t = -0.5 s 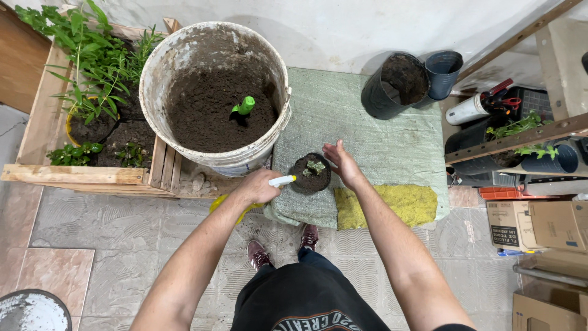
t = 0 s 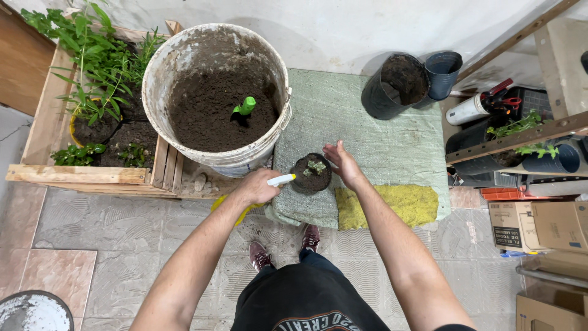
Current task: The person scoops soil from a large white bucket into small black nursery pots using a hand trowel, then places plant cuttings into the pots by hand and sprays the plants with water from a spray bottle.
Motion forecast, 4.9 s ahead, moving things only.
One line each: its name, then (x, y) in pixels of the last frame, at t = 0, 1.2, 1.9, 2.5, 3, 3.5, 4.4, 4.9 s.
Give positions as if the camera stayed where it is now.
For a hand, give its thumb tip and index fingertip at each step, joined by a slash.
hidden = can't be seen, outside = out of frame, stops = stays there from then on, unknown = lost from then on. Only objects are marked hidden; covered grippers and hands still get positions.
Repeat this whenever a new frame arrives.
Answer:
yellow spray bottle with white trigger head: (245, 199) (391, 165) (379, 159) stops
small black pot with succulent cutting: (311, 174) (311, 174) (311, 174) (312, 174) (240, 206) (74, 228) outside (60, 54)
left hand: (277, 192)/(282, 187) (413, 154)/(404, 126) (326, 151)/(319, 142) (297, 178)/(292, 175) (222, 210)/(217, 211) (47, 239)/(42, 250) outside (48, 50)/(52, 56)
right hand: (344, 137)/(327, 144) (401, 162)/(395, 155) (338, 181)/(336, 184) (325, 177)/(326, 178) (263, 199)/(264, 200) (116, 214)/(123, 217) (46, 95)/(55, 100) (102, 66)/(107, 78)

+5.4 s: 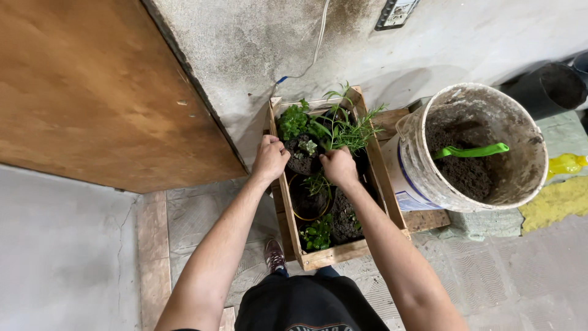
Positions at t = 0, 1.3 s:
small black pot with succulent cutting: (303, 154) (325, 166)
left hand: (284, 152)/(283, 153) (419, 229)/(419, 222)
right hand: (321, 158)/(323, 159) (428, 234)/(419, 233)

